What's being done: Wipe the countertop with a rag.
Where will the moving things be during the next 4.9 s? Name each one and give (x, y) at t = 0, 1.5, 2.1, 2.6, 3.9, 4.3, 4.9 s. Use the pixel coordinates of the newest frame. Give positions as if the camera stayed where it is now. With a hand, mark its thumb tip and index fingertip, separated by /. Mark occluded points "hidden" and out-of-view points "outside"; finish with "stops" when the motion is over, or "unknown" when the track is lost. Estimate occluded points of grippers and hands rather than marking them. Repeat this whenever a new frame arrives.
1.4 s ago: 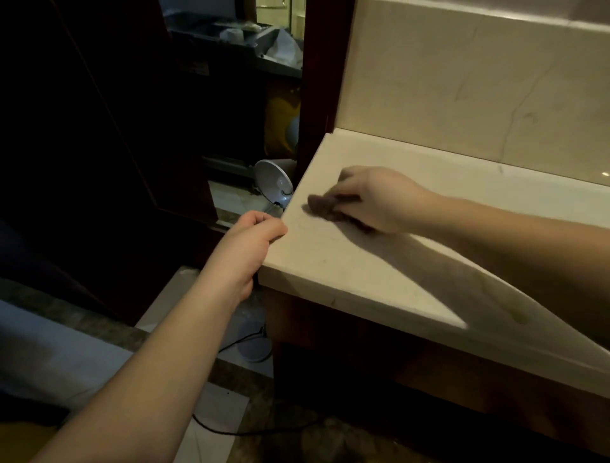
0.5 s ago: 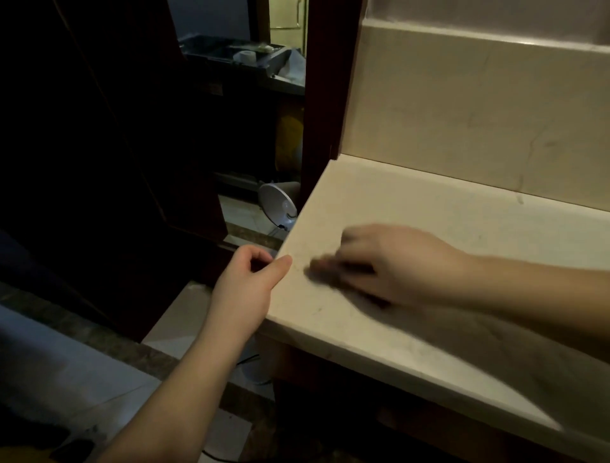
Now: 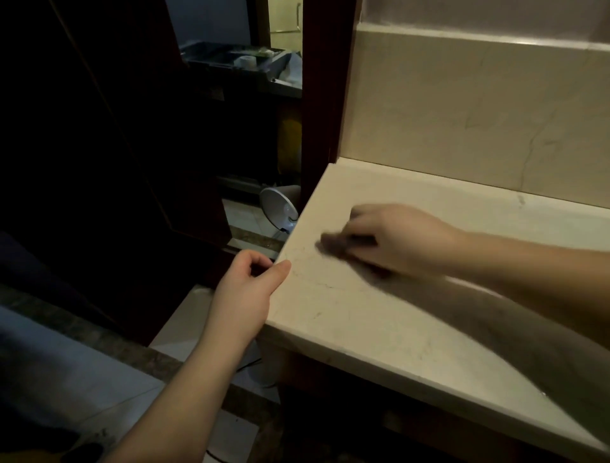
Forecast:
dark brown rag: (345, 246) (380, 167) (382, 189) (394, 186) (394, 214) (389, 254) (377, 300)
left hand: (286, 257)/(275, 265) (285, 259)/(278, 269) (287, 256)/(280, 256) (296, 248)/(285, 255) (297, 248)/(281, 255) stops
right hand: (341, 241)/(338, 237) (378, 164)/(374, 165) (380, 182)/(379, 185) (396, 182)/(393, 183) (391, 214)/(387, 209) (384, 254)/(381, 249) (370, 302)/(359, 293)

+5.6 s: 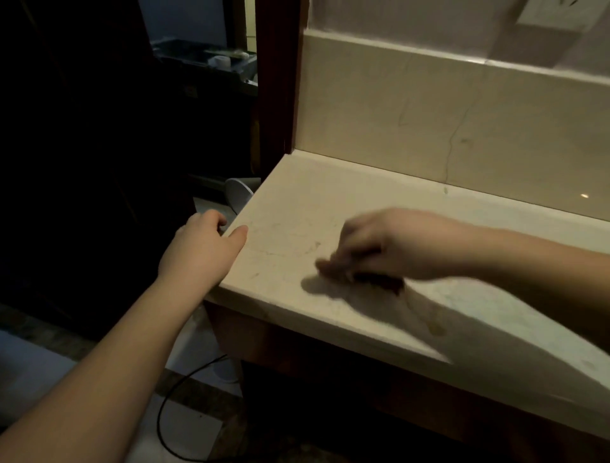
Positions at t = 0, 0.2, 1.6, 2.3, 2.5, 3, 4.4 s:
dark brown rag: (355, 269) (366, 195) (375, 180) (386, 240) (378, 197) (416, 218) (415, 303)
left hand: (243, 222)/(224, 216) (262, 220)/(245, 203) (306, 235)/(298, 234) (306, 234)/(296, 230) stops
right hand: (345, 270)/(330, 267) (363, 195)/(357, 191) (375, 178)/(373, 179) (380, 241)/(364, 238) (375, 196)/(364, 195) (410, 218)/(400, 216) (414, 298)/(396, 288)

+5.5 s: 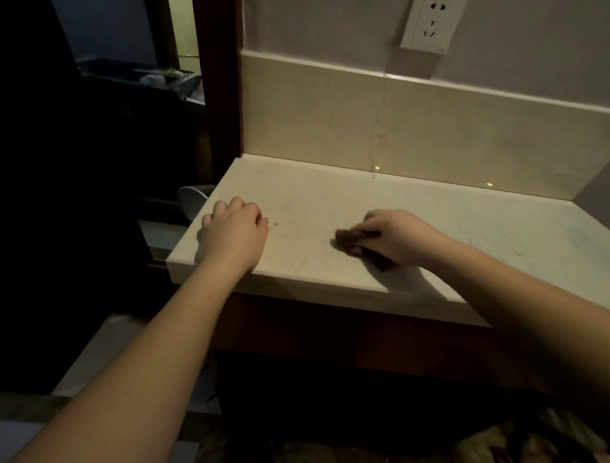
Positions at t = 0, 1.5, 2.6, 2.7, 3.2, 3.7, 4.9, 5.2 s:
dark brown rag: (358, 242) (365, 185) (375, 173) (365, 179) (363, 188) (359, 202) (378, 253) (411, 280)
left hand: (260, 213)/(255, 212) (330, 209)/(318, 197) (332, 214)/(321, 218) (332, 215)/(320, 219) (328, 215)/(320, 219) (326, 214)/(321, 220) (318, 220)/(320, 229) (326, 217)/(319, 229)
right hand: (352, 237)/(343, 234) (364, 177)/(364, 183) (372, 170)/(373, 175) (362, 175)/(360, 179) (361, 182)/(357, 185) (359, 198)/(350, 199) (376, 248)/(361, 240) (404, 273)/(387, 268)

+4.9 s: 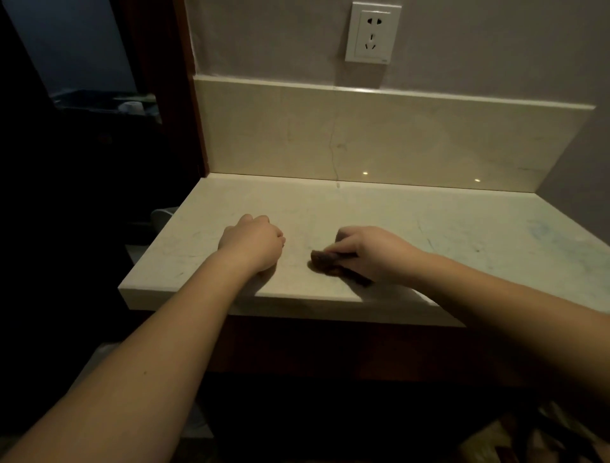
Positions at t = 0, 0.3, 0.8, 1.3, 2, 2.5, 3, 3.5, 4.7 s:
dark brown rag: (334, 262) (364, 286) (375, 293) (401, 208) (431, 233) (398, 282) (373, 258) (364, 233) (353, 202)
left hand: (275, 234)/(280, 242) (282, 230)/(279, 242) (297, 234)/(279, 243) (343, 239)/(323, 232) (326, 237)/(317, 239) (317, 234)/(318, 237) (316, 236)/(315, 236) (321, 239)/(315, 237) (328, 237)/(318, 236)
right hand: (330, 257)/(318, 250) (356, 279)/(342, 276) (362, 287)/(349, 288) (400, 204)/(394, 203) (424, 229)/(420, 226) (388, 277)/(371, 280) (365, 255)/(354, 252) (362, 228)/(351, 225) (354, 197)/(350, 199)

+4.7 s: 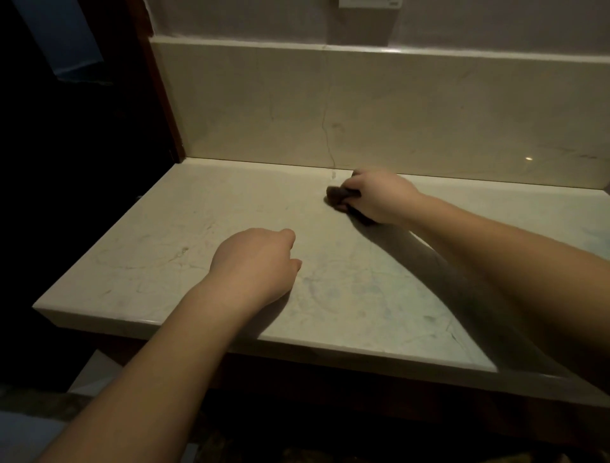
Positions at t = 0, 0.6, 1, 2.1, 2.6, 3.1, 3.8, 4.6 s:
dark brown rag: (345, 199) (359, 201) (330, 169) (390, 239) (386, 236) (372, 210) (354, 259) (445, 343)
left hand: (297, 250)/(287, 246) (296, 248)/(284, 243) (298, 243)/(286, 241) (297, 244)/(286, 242) (298, 245)/(285, 246) (302, 255)/(292, 253) (282, 295)/(297, 277) (274, 298)/(290, 298)
right hand: (345, 193)/(343, 195) (357, 191)/(361, 199) (335, 165)/(335, 166) (386, 230)/(373, 230) (383, 229)/(368, 228) (369, 205)/(357, 203) (351, 253)/(336, 249) (436, 339)/(419, 328)

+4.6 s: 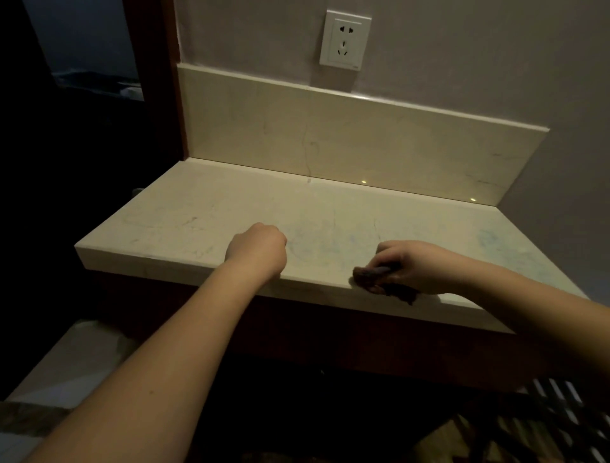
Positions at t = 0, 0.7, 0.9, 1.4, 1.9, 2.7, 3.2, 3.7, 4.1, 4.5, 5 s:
dark brown rag: (379, 280) (383, 275) (368, 243) (377, 231) (388, 244) (385, 196) (349, 187) (377, 186) (399, 216) (385, 187) (411, 234)
left hand: (264, 254)/(276, 254) (280, 242)/(279, 256) (292, 238)/(282, 257) (339, 235)/(325, 233) (347, 234)/(328, 238) (349, 232)/(328, 237) (342, 225)/(329, 232) (339, 225)/(328, 233) stops
right hand: (373, 276)/(364, 273) (378, 270)/(367, 265) (365, 239)/(356, 234) (377, 228)/(368, 226) (384, 241)/(375, 239) (384, 194)/(384, 197) (350, 187)/(347, 187) (376, 187)/(377, 189) (396, 212)/(389, 212) (388, 185)/(388, 188) (410, 233)/(397, 230)

